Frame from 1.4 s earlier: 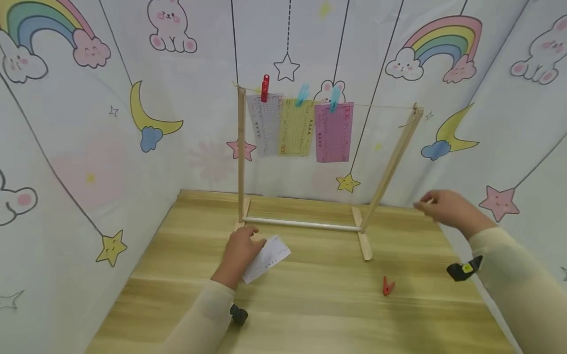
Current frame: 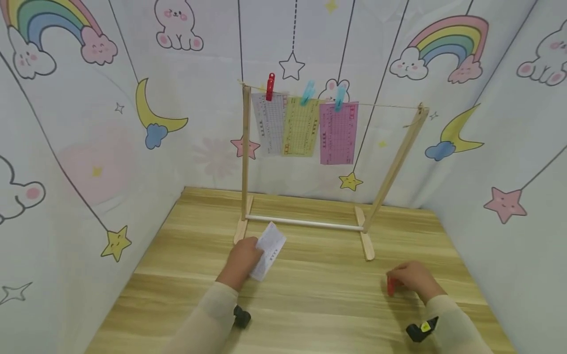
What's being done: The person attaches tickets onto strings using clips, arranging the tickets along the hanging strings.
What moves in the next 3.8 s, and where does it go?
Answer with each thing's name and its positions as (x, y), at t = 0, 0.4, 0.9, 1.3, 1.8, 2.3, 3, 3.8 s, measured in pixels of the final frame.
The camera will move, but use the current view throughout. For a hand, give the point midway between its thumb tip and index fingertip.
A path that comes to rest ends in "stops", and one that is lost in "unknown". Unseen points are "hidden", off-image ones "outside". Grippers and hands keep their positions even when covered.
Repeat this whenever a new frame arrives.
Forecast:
white paper ticket: (268, 251) (282, 230) (317, 189) (345, 158) (369, 147) (369, 143) stops
red clothespin: (391, 285) (396, 261) (423, 192) (433, 135) (407, 98) (386, 97) (381, 102) (381, 104)
left hand: (258, 249) (270, 228) (305, 189) (331, 161) (354, 149) (355, 146) stops
right hand: (382, 274) (390, 252) (420, 188) (431, 134) (406, 93) (385, 89) (379, 94) (379, 97)

